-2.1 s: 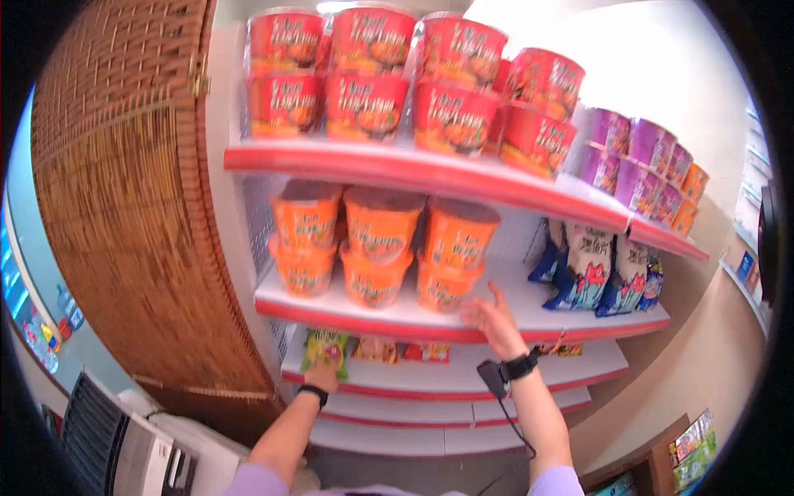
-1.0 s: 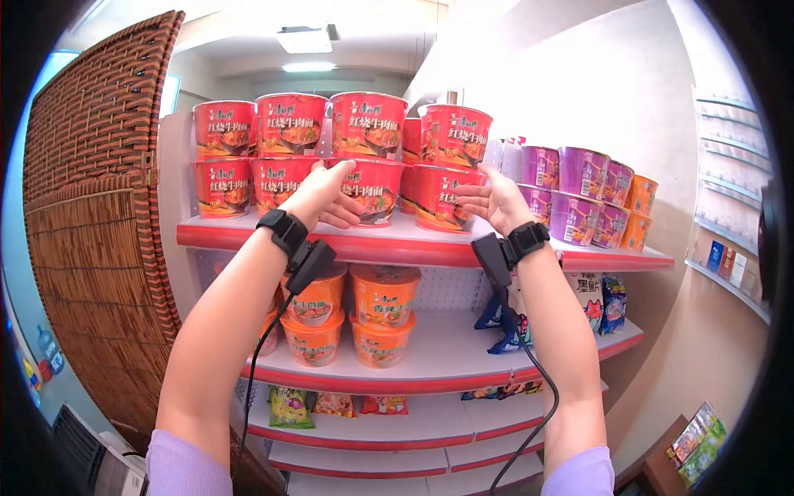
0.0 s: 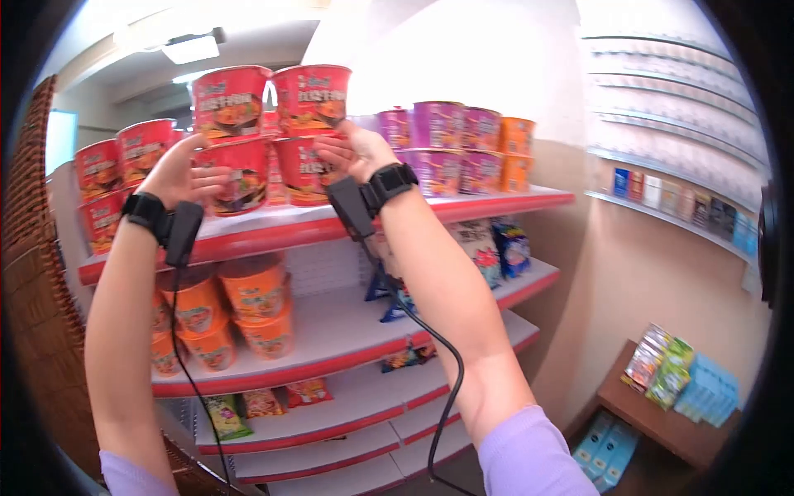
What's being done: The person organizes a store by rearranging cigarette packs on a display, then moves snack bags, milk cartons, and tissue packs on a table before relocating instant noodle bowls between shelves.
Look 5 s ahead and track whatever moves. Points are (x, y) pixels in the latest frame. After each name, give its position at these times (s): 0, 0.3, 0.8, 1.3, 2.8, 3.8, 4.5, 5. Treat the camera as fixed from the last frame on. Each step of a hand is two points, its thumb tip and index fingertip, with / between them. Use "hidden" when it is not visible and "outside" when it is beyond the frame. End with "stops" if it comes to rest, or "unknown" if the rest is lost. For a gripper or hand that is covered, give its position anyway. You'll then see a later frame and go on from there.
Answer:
stack of two red noodle bowls: (232, 139) (288, 154) (495, 426) hidden hidden hidden hidden hidden
stack of two red noodle bowls: (313, 134) (399, 155) (614, 449) hidden hidden hidden hidden hidden
left hand: (207, 131)/(211, 154) (246, 160)/(262, 184) (459, 488)/(471, 482) unknown
right hand: (342, 120)/(331, 128) (449, 146)/(427, 156) (646, 472)/(641, 443) unknown

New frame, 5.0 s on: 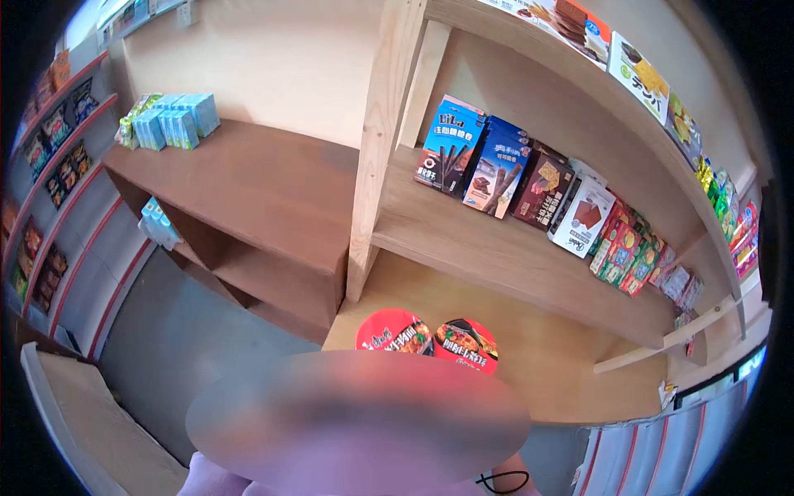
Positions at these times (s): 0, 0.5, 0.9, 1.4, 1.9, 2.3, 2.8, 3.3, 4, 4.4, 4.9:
stack of two red noodle bowls: (393, 337) (393, 332) (375, 343) (380, 342) (414, 322) (404, 284) (393, 273) stops
stack of two red noodle bowls: (465, 348) (460, 309) (406, 263) (401, 260) (401, 260) hidden hidden hidden hidden hidden hidden
left hand: (367, 380)/(370, 363) (379, 365)/(369, 345) (362, 377)/(345, 355) (367, 377)/(351, 347) (395, 352)/(378, 330) (331, 372)/(324, 359) (266, 403)/(268, 391) (177, 446)/(180, 435) (97, 416)/(98, 409) (37, 358)/(40, 354) unknown
right hand: (464, 390)/(459, 381) (461, 340)/(467, 324) (424, 269)/(428, 263) (417, 317)/(420, 305) (427, 349)/(424, 345) (421, 310)/(417, 309) (409, 291)/(405, 296) (396, 325)/(405, 316) (134, 296)/(135, 290) (24, 238)/(23, 237) unknown

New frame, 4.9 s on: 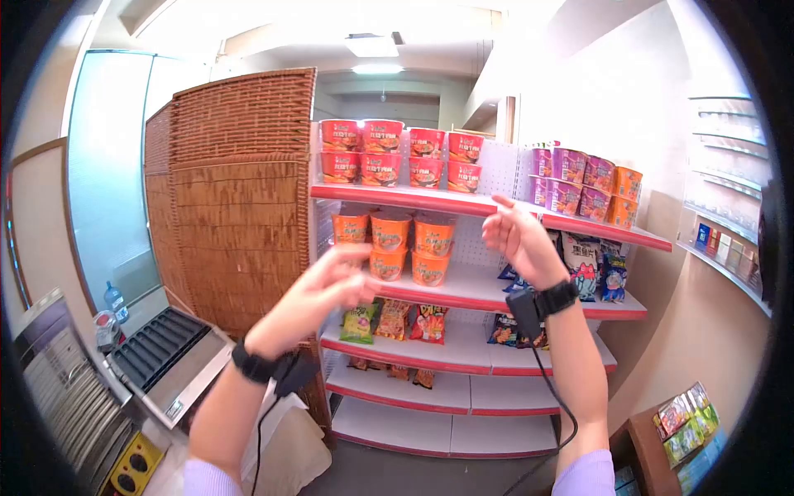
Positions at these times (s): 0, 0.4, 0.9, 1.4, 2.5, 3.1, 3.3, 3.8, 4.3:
stack of two red noodle bowls: (426, 157) (426, 157) (426, 157) (425, 158) (466, 158) (575, 238) (627, 330) hidden hidden
stack of two red noodle bowls: (464, 162) (464, 162) (464, 162) (466, 159) (509, 157) (644, 247) (697, 345) hidden hidden
left hand: (364, 283)/(370, 258) (431, 160)/(425, 160) (430, 155)/(423, 162) (420, 156)/(415, 161) (452, 154)/(452, 160) (546, 222)/(550, 239) (598, 322)/(599, 334) unknown
right hand: (504, 211)/(493, 200) (499, 148)/(496, 150) (484, 161)/(482, 165) (476, 161)/(470, 162) (540, 155)/(531, 157) (670, 253)/(661, 256) (713, 350)/(701, 353) unknown

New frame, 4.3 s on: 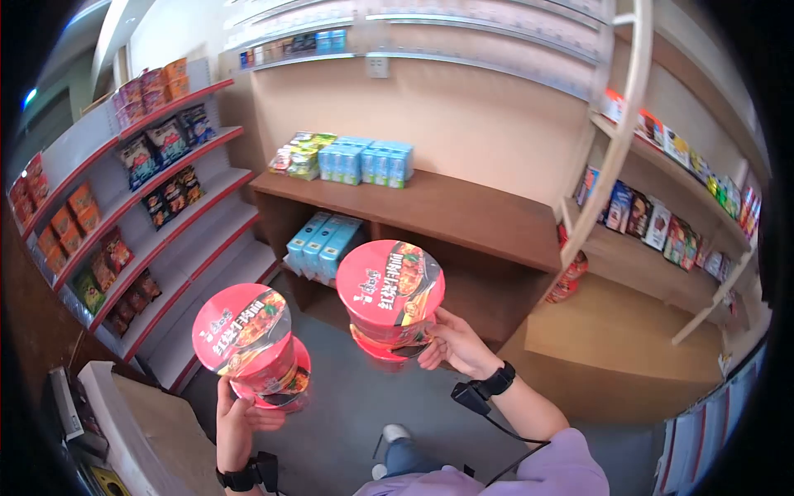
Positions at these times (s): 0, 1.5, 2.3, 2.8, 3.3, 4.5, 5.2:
stack of two red noodle bowls: (254, 348) (575, 375) (597, 343) (605, 317) (605, 297) (603, 285) hidden
stack of two red noodle bowls: (391, 304) (604, 311) (574, 279) (608, 269) hidden hidden hidden
left hand: (247, 400)/(235, 370) (567, 415)/(544, 403) (592, 381)/(583, 375) (592, 347)/(573, 342) (596, 335)/(578, 329) outside outside
right hand: (431, 324)/(422, 305) (608, 327)/(605, 322) (580, 268)/(571, 270) (604, 320)/(592, 323) (602, 311)/(598, 315) (532, 348)/(524, 339) (391, 359)/(381, 352)

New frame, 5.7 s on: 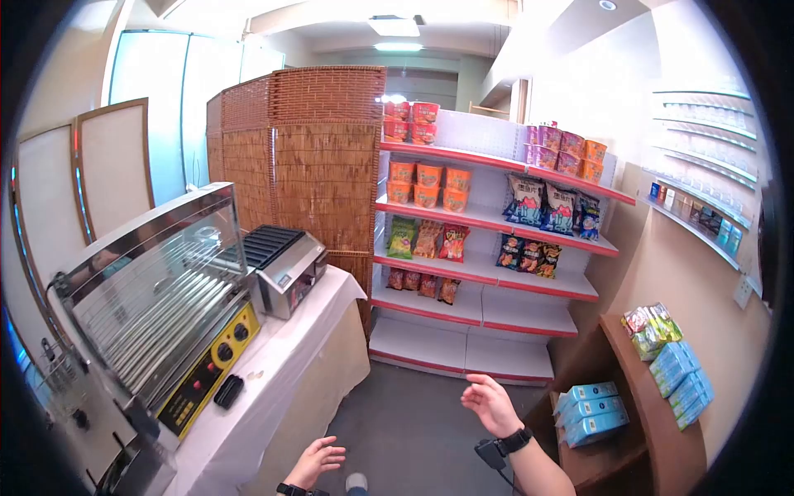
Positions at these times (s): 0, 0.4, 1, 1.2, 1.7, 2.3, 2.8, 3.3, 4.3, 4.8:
stack of two red noodle bowls: (396, 122) (396, 122) (396, 122) (396, 122) (399, 120) (397, 121) (420, 116) (453, 136) (497, 382) outside
stack of two red noodle bowls: (423, 124) (423, 124) (423, 124) (423, 124) (425, 123) (425, 123) (454, 118) (496, 146) (587, 424) hidden
left hand: (330, 447)/(334, 439) (358, 301)/(360, 296) (415, 153)/(409, 145) (413, 132)/(407, 130) (400, 118)/(397, 124) (394, 116)/(392, 122) (410, 110)/(413, 116) (437, 130)/(443, 138) (460, 394)/(468, 380) outside
right hand: (478, 385)/(472, 377) (451, 249)/(445, 244) (452, 152)/(447, 149) (448, 126)/(444, 126) (432, 120)/(427, 121) (432, 121)/(428, 121) (466, 117)/(462, 117) (513, 147)/(507, 149) (580, 464)/(592, 447) unknown

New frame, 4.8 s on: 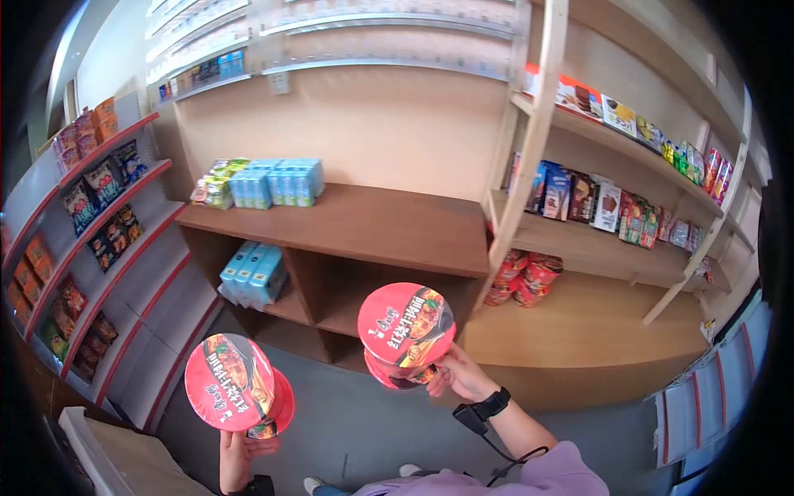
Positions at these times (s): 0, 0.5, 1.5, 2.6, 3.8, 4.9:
stack of two red noodle bowls: (239, 388) (431, 420) (559, 405) (574, 327) (552, 284) hidden
stack of two red noodle bowls: (406, 335) (562, 330) (566, 278) (575, 270) hidden hidden
left hand: (237, 422)/(241, 411) (423, 456)/(419, 444) (570, 427)/(560, 422) (581, 352)/(556, 353) (504, 466)/(485, 464) outside
right hand: (436, 360)/(430, 337) (568, 352)/(562, 342) (564, 281)/(558, 283) (578, 335)/(574, 345) (569, 286)/(563, 296) (292, 334)/(287, 337)

